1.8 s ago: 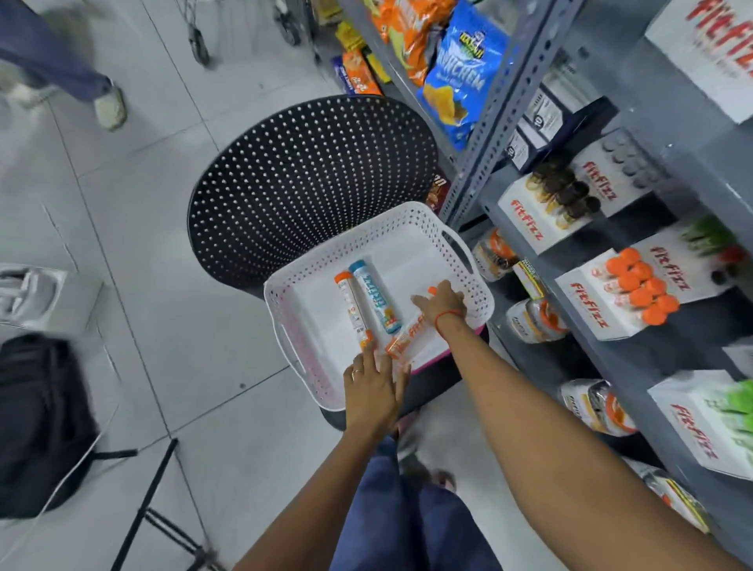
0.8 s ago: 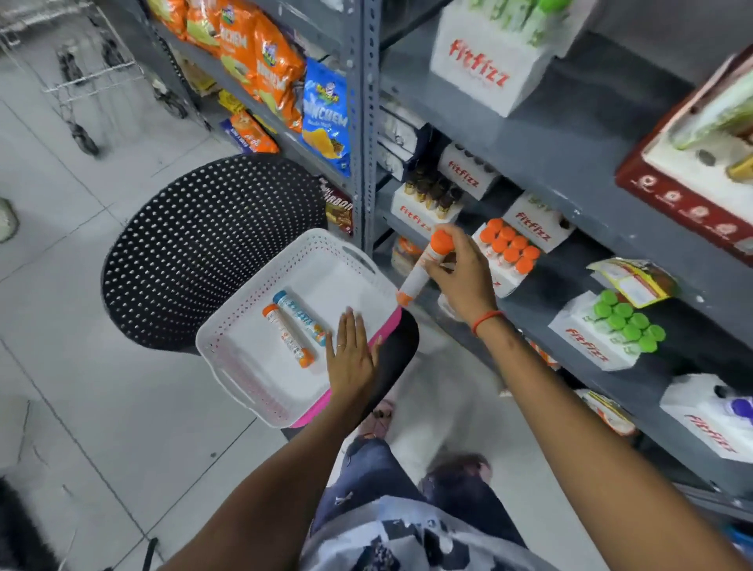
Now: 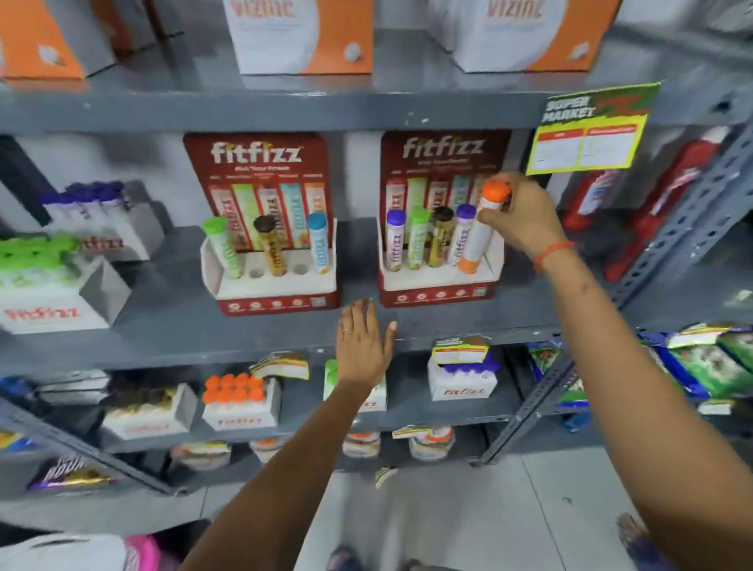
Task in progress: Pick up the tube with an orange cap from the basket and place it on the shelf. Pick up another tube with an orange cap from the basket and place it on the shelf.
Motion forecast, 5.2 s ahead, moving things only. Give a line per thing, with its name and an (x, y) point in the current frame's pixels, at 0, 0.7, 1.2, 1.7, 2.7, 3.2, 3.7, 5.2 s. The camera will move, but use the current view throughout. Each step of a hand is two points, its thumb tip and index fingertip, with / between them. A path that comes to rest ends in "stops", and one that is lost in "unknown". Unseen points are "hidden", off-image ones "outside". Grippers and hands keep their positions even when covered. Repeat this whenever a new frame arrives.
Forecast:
left hand: (389, 327)/(368, 308) (397, 324)/(380, 307) (398, 323)/(381, 307) (398, 323)/(381, 306) (398, 323)/(382, 307) (397, 323)/(382, 305) (265, 354)/(257, 342) outside
right hand: (482, 214)/(487, 195) (479, 218)/(484, 204) (479, 218)/(480, 208) (482, 225)/(478, 207) (484, 206)/(491, 200) (490, 205)/(494, 193) (261, 318)/(265, 298) outside

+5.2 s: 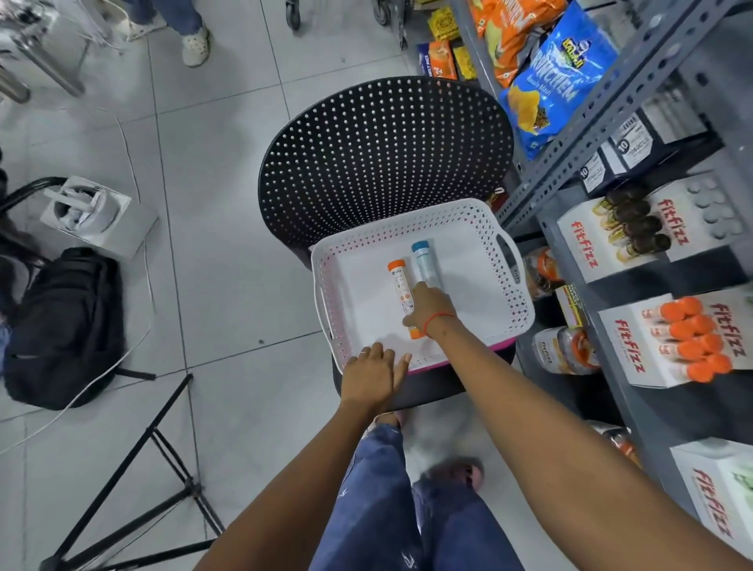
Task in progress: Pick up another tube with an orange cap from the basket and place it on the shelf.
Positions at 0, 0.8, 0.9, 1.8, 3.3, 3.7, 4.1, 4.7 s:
white tube with orange cap: (405, 298) (416, 273) (447, 251) outside outside outside outside outside
left hand: (404, 356)/(387, 359) (409, 350)/(393, 356) (420, 335)/(404, 337) outside outside outside outside outside
right hand: (402, 320)/(418, 294) (427, 255)/(432, 243) (462, 249)/(466, 232) unknown

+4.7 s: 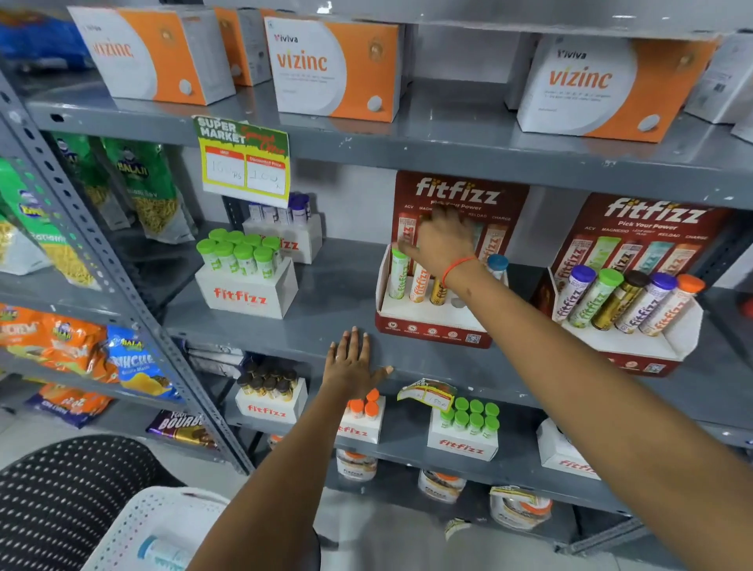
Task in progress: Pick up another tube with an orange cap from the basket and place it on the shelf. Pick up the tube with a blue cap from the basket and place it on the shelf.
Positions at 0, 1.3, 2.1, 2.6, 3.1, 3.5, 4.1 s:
tube with blue cap: (166, 556) (168, 563) (176, 558) (283, 377) (485, 269) (472, 268) (468, 273)
left hand: (389, 365)/(364, 332) outside outside (275, 501)/(264, 495) (407, 356)/(393, 347) (404, 356)/(387, 340) (407, 352)/(390, 337)
right hand: (400, 243)/(429, 231) outside/(193, 546) (157, 552)/(151, 526) (271, 369)/(273, 336) (481, 252)/(499, 228) (458, 252)/(476, 241) (459, 247)/(481, 239)

